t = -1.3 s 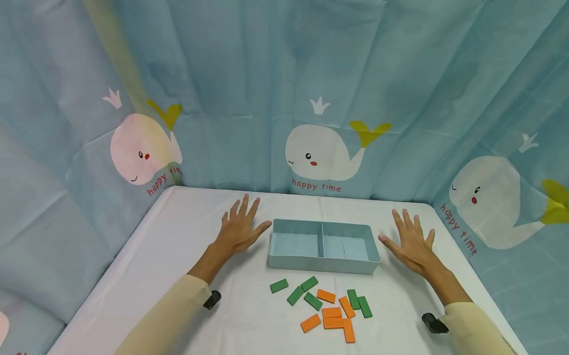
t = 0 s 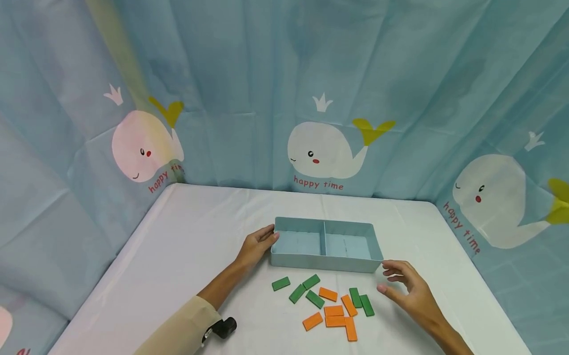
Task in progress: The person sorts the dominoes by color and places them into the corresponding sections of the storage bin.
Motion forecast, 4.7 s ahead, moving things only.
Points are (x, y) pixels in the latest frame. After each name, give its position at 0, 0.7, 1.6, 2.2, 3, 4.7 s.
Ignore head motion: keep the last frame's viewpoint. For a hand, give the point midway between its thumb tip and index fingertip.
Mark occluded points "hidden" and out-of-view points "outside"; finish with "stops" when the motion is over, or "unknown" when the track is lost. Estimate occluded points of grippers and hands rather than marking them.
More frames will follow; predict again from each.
green domino: (366, 305) (366, 305) (366, 304) (361, 295) (347, 268) (312, 240)
right hand: (376, 277) (364, 296) (360, 304) (357, 295) (343, 268) (308, 239)

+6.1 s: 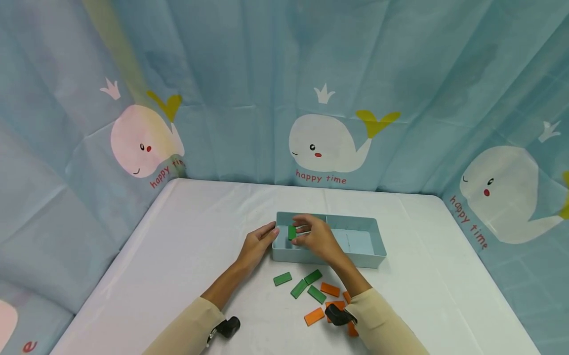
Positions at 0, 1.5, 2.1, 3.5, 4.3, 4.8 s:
right hand: (286, 230) (278, 229) (283, 227) (318, 253) (339, 272) (350, 277)

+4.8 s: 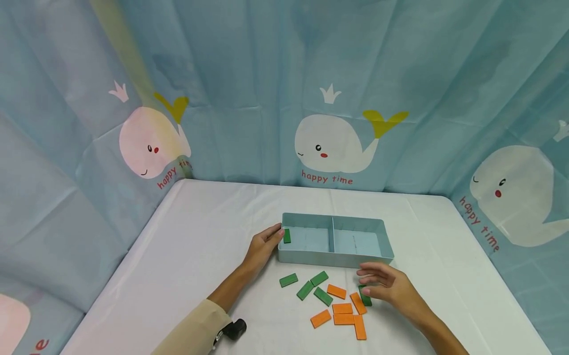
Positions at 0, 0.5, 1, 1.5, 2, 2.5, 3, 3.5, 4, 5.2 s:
green domino: (365, 296) (365, 296) (365, 296) (365, 295) (364, 294) (362, 291) (359, 283) (353, 275) (344, 266) (319, 247)
right hand: (357, 280) (362, 284) (361, 290) (360, 297) (359, 296) (358, 291) (355, 283) (350, 275) (340, 266) (315, 247)

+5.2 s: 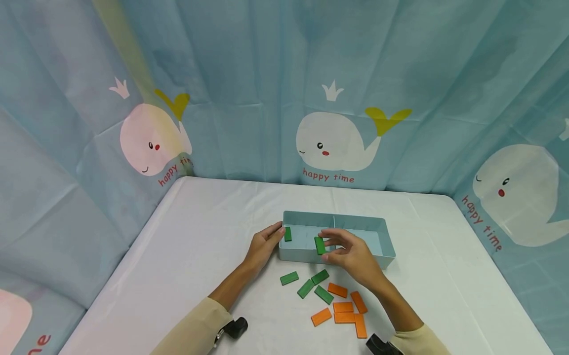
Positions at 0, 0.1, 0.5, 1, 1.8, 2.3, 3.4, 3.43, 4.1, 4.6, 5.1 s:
green domino: (320, 246) (319, 243) (315, 238) (309, 234) (303, 232) (300, 231) (295, 235) stops
right hand: (316, 245) (316, 244) (312, 238) (305, 234) (298, 231) (294, 230) (290, 232) (290, 232) (294, 229) (301, 233) (307, 239)

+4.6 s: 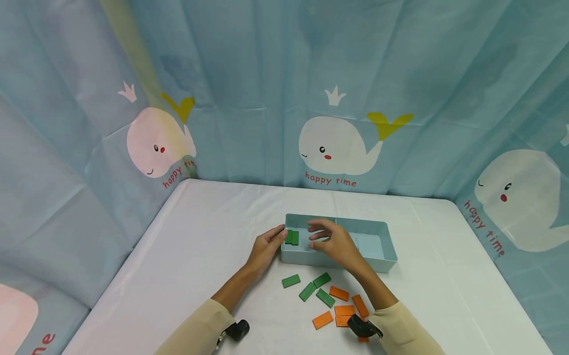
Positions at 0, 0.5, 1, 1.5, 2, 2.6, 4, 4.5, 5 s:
right hand: (303, 235) (309, 241) (312, 255) (315, 269) (317, 276) (318, 279) (316, 288) stops

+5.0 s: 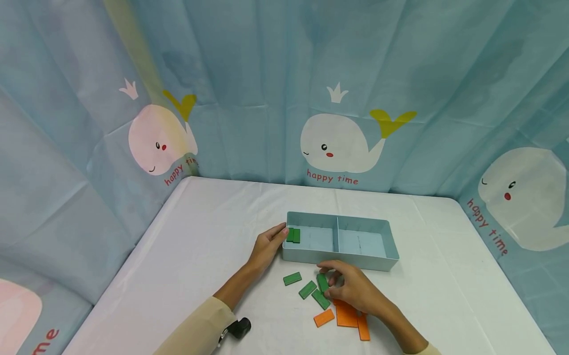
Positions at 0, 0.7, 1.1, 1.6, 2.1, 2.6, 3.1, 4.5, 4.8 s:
green domino: (323, 283) (322, 274) (322, 265) (320, 255) (318, 245) (315, 239) (311, 236) (305, 234) (304, 235)
right hand: (315, 283) (315, 273) (315, 265) (315, 255) (312, 246) (310, 238) (306, 234) (297, 231) (298, 230)

